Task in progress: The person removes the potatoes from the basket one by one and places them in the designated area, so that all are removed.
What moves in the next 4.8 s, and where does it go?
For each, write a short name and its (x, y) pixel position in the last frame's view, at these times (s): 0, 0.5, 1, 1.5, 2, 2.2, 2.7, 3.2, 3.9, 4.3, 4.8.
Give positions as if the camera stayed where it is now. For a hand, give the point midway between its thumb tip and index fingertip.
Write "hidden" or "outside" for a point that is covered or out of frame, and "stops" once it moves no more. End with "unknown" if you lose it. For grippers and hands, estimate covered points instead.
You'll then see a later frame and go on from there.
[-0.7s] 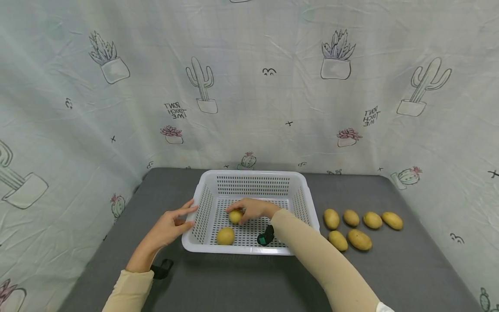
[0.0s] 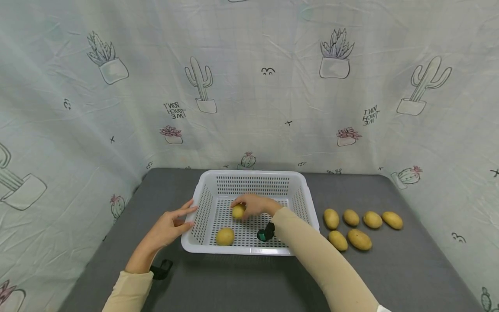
small yellow potato: (238, 211) (239, 195) (245, 183) (268, 180) (321, 189) (344, 199) (381, 226) (381, 238) stops
right hand: (233, 214) (234, 198) (237, 185) (262, 181) (317, 188) (341, 197) (377, 223) (379, 237) (379, 237) (384, 235) (371, 220)

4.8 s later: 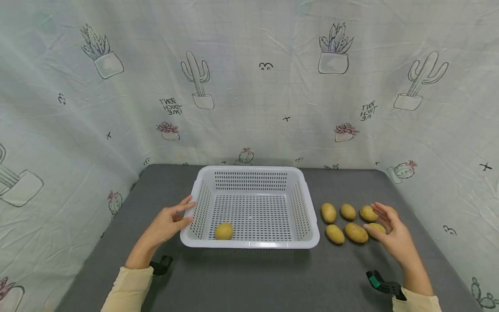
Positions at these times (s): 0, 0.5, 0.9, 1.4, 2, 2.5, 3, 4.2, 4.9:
round golden potato: (224, 231) (224, 231) (224, 231) (224, 231) (224, 231) (224, 231) (224, 233) (248, 204) (286, 184)
right hand: (369, 215) (327, 197) (287, 184) (242, 182) (218, 219) (216, 234) (218, 240) (241, 208) (281, 185)

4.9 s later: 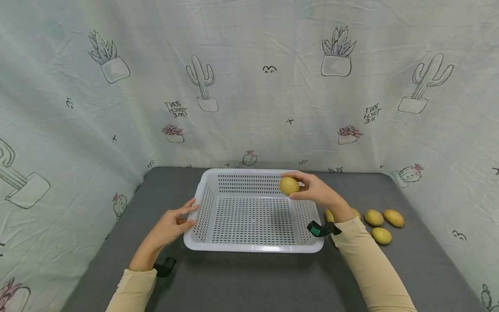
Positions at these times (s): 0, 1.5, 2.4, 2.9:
round golden potato: (289, 185) (402, 228) (402, 237) (402, 236)
right hand: (284, 187) (399, 224) (401, 235) (405, 233)

